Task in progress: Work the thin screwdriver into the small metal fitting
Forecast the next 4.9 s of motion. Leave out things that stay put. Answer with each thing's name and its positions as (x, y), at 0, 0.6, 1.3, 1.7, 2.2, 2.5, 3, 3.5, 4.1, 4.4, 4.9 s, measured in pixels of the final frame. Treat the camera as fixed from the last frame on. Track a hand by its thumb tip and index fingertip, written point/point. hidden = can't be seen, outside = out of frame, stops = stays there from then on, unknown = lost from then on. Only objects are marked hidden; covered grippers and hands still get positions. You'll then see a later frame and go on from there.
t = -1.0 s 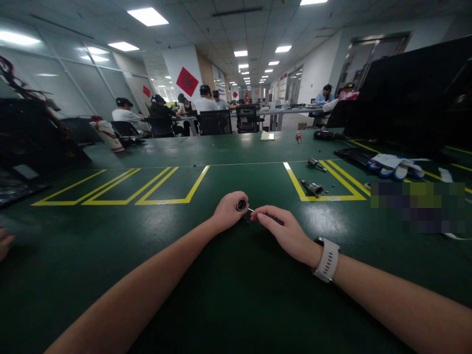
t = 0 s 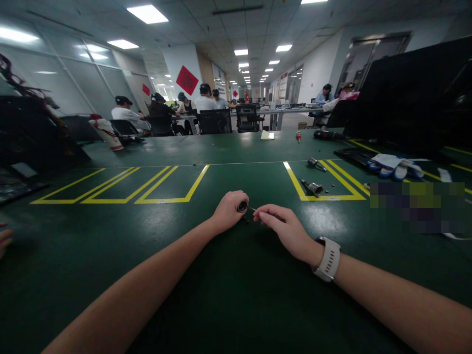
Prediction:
thin screwdriver with purple handle: (265, 213) (267, 218) (264, 214) (265, 208) (263, 211) (263, 210) (261, 209) (268, 209) (267, 217) (268, 218) (283, 206)
left hand: (246, 207)/(246, 208) (246, 209)/(247, 210) (246, 209)/(247, 210) (246, 207)/(247, 209) (245, 208)/(246, 209) (245, 208)/(246, 209) (245, 206)/(244, 207) (245, 207)/(245, 208) (253, 211)/(245, 209) (259, 229)/(250, 219) (256, 222)/(253, 223)
right hand: (261, 214)/(253, 220) (259, 218)/(252, 222) (261, 215)/(255, 221) (270, 204)/(262, 207) (264, 209)/(256, 212) (265, 208)/(258, 211) (266, 208)/(258, 210) (270, 205)/(265, 207) (268, 213)/(264, 220) (267, 213)/(263, 220) (287, 201)/(289, 207)

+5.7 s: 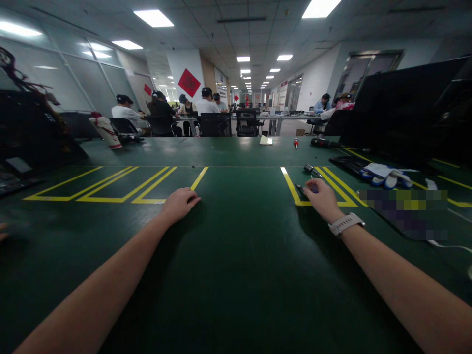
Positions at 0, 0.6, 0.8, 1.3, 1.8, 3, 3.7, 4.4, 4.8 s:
thin screwdriver with purple handle: (311, 186) (294, 194) (293, 201) (270, 252) (282, 221) (300, 223) (288, 247) (287, 248) (291, 241)
small cylindrical metal fitting: (308, 191) (299, 197) (289, 206) (263, 249) (268, 249) (252, 223) (253, 228) (252, 226) (255, 233)
left hand: (200, 199)/(197, 203) (203, 198)/(198, 197) (205, 197)/(201, 197) (261, 237)/(260, 240) (268, 261)/(272, 242) (254, 232)/(256, 214) (259, 231)/(259, 221) (256, 233)/(259, 220) (253, 242)/(270, 232)
right hand: (304, 188)/(305, 185) (291, 199)/(291, 194) (285, 210)/(283, 203) (262, 261)/(256, 252) (279, 223)/(274, 219) (299, 210)/(298, 224) (276, 249)/(269, 248) (278, 249)/(273, 253) (279, 238)/(281, 249)

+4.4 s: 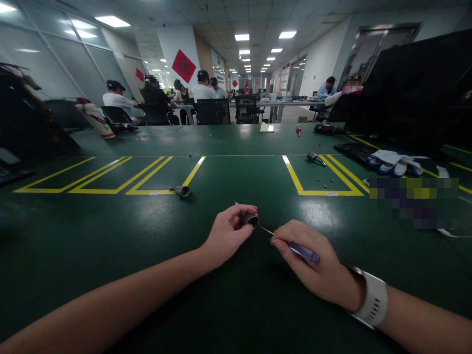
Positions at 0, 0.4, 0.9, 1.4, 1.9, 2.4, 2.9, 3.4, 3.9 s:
thin screwdriver with purple handle: (291, 245) (295, 236) (295, 236) (297, 238) (302, 234) (304, 244) (296, 271) (294, 277) (294, 234)
small cylindrical metal fitting: (250, 219) (253, 226) (248, 213) (258, 228) (259, 232) (251, 229) (253, 235) (252, 237) (249, 229)
left hand: (254, 226)/(258, 212) (252, 236)/(270, 225) (252, 220)/(257, 204) (263, 233)/(263, 215) (263, 238)/(264, 220) (255, 233)/(255, 215) (258, 236)/(259, 223) (259, 235)/(259, 226) (255, 235)/(252, 217)
right hand: (280, 246)/(273, 250) (281, 233)/(282, 245) (283, 232)/(283, 247) (282, 235)/(284, 251) (288, 231)/(289, 247) (293, 241)/(290, 254) (283, 269)/(273, 273) (281, 275)/(271, 275) (281, 230)/(280, 245)

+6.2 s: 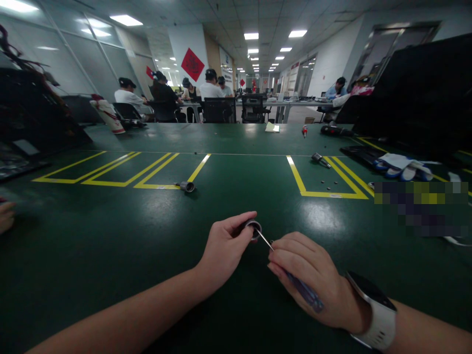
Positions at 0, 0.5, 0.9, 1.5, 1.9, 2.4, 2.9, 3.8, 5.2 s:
thin screwdriver with purple handle: (288, 272) (289, 272) (285, 277) (282, 280) (283, 280) (282, 280) (302, 226) (307, 263) (294, 269)
small cylindrical metal fitting: (253, 230) (253, 231) (254, 231) (255, 231) (254, 232) (253, 231) (250, 219) (251, 220) (251, 229)
left hand: (256, 227)/(258, 213) (256, 227)/(259, 213) (257, 228)/(261, 214) (258, 229)/(261, 214) (257, 229)/(259, 214) (255, 228)/(259, 215) (257, 229)/(254, 207) (254, 223)/(254, 205) (253, 225)/(257, 217)
right hand: (274, 267)/(265, 268) (274, 269)/(266, 268) (273, 271)/(266, 273) (272, 276)/(265, 278) (274, 274)/(266, 279) (270, 273)/(263, 275) (293, 212)/(293, 230) (295, 265)/(289, 264) (280, 267)/(272, 268)

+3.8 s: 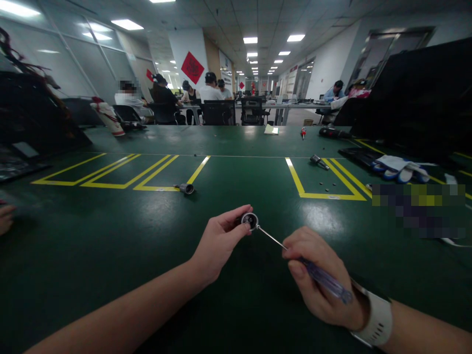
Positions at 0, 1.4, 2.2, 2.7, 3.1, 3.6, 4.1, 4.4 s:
thin screwdriver with purple handle: (304, 264) (291, 269) (279, 272) (274, 272) (263, 260) (306, 215) (292, 230) (293, 232)
small cylindrical metal fitting: (249, 221) (250, 231) (198, 203) (173, 197) (174, 200) (257, 210) stops
left hand: (253, 225)/(252, 206) (251, 227)/(256, 219) (204, 206)/(202, 204) (182, 199)/(176, 193) (180, 208)/(175, 204) (259, 220)/(257, 205) (259, 209)/(261, 211) (258, 210)/(260, 213)
right hand: (292, 266)/(286, 265) (277, 268)/(270, 268) (270, 274)/(265, 277) (265, 274)/(261, 275) (265, 269)/(252, 269) (301, 213)/(295, 214) (284, 230)/(278, 231) (284, 232)/(279, 233)

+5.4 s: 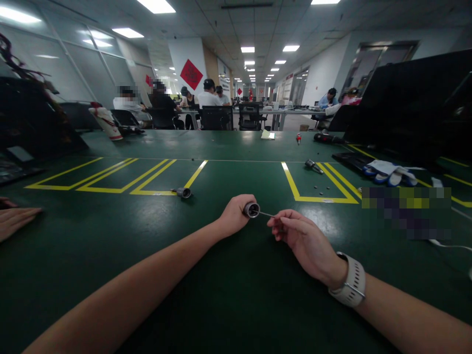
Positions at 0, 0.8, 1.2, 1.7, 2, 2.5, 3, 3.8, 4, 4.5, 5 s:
left hand: (252, 211)/(254, 213) (262, 215)/(257, 212) (257, 216)/(256, 214) (261, 216)/(258, 214) (253, 212)/(255, 211) (250, 209)/(252, 206) (253, 213)/(256, 211) stops
right hand: (281, 219)/(277, 219) (286, 216)/(282, 217) (282, 222)/(278, 223) (284, 219)/(281, 219) (287, 219)/(286, 219) (285, 224)/(282, 225) (273, 229)/(268, 229) (282, 218)/(278, 219) (275, 226)/(271, 226) (282, 221)/(280, 221) (282, 221)/(278, 221)

